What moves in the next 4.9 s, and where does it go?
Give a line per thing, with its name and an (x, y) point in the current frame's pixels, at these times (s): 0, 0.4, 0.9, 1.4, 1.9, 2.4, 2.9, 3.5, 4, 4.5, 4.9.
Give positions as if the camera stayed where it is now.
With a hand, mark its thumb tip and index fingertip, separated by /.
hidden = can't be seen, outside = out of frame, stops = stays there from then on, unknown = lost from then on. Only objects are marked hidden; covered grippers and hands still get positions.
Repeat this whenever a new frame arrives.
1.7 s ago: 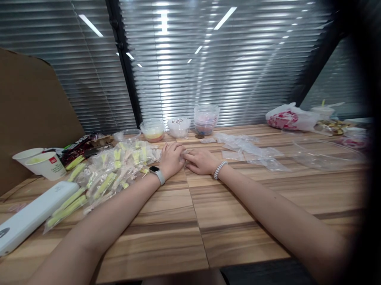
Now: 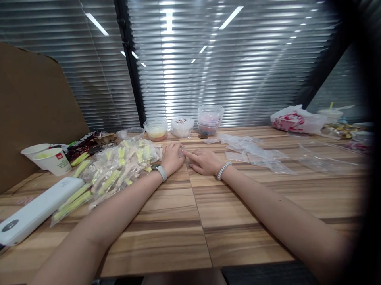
right hand: (192, 165)/(183, 152) (192, 164)/(183, 153) (191, 164)/(187, 158) (192, 164)/(185, 156) (192, 164)/(183, 153) (192, 164)/(185, 157) (192, 165)/(184, 153) (192, 164)/(183, 153) (192, 164)/(186, 157) (192, 164)/(186, 157) (191, 164)/(189, 160)

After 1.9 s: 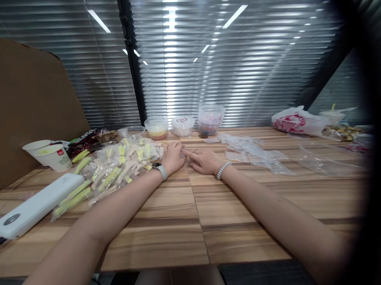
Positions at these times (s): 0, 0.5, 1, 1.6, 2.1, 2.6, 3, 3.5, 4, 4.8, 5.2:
right hand: (192, 163)/(183, 152) (192, 163)/(185, 155) (192, 164)/(184, 152) (191, 163)/(183, 152) (192, 163)/(186, 155) (192, 163)/(186, 156) (191, 163)/(189, 159) (192, 163)/(190, 160) (192, 163)/(189, 161) (192, 161)/(186, 153) (191, 161)/(187, 155)

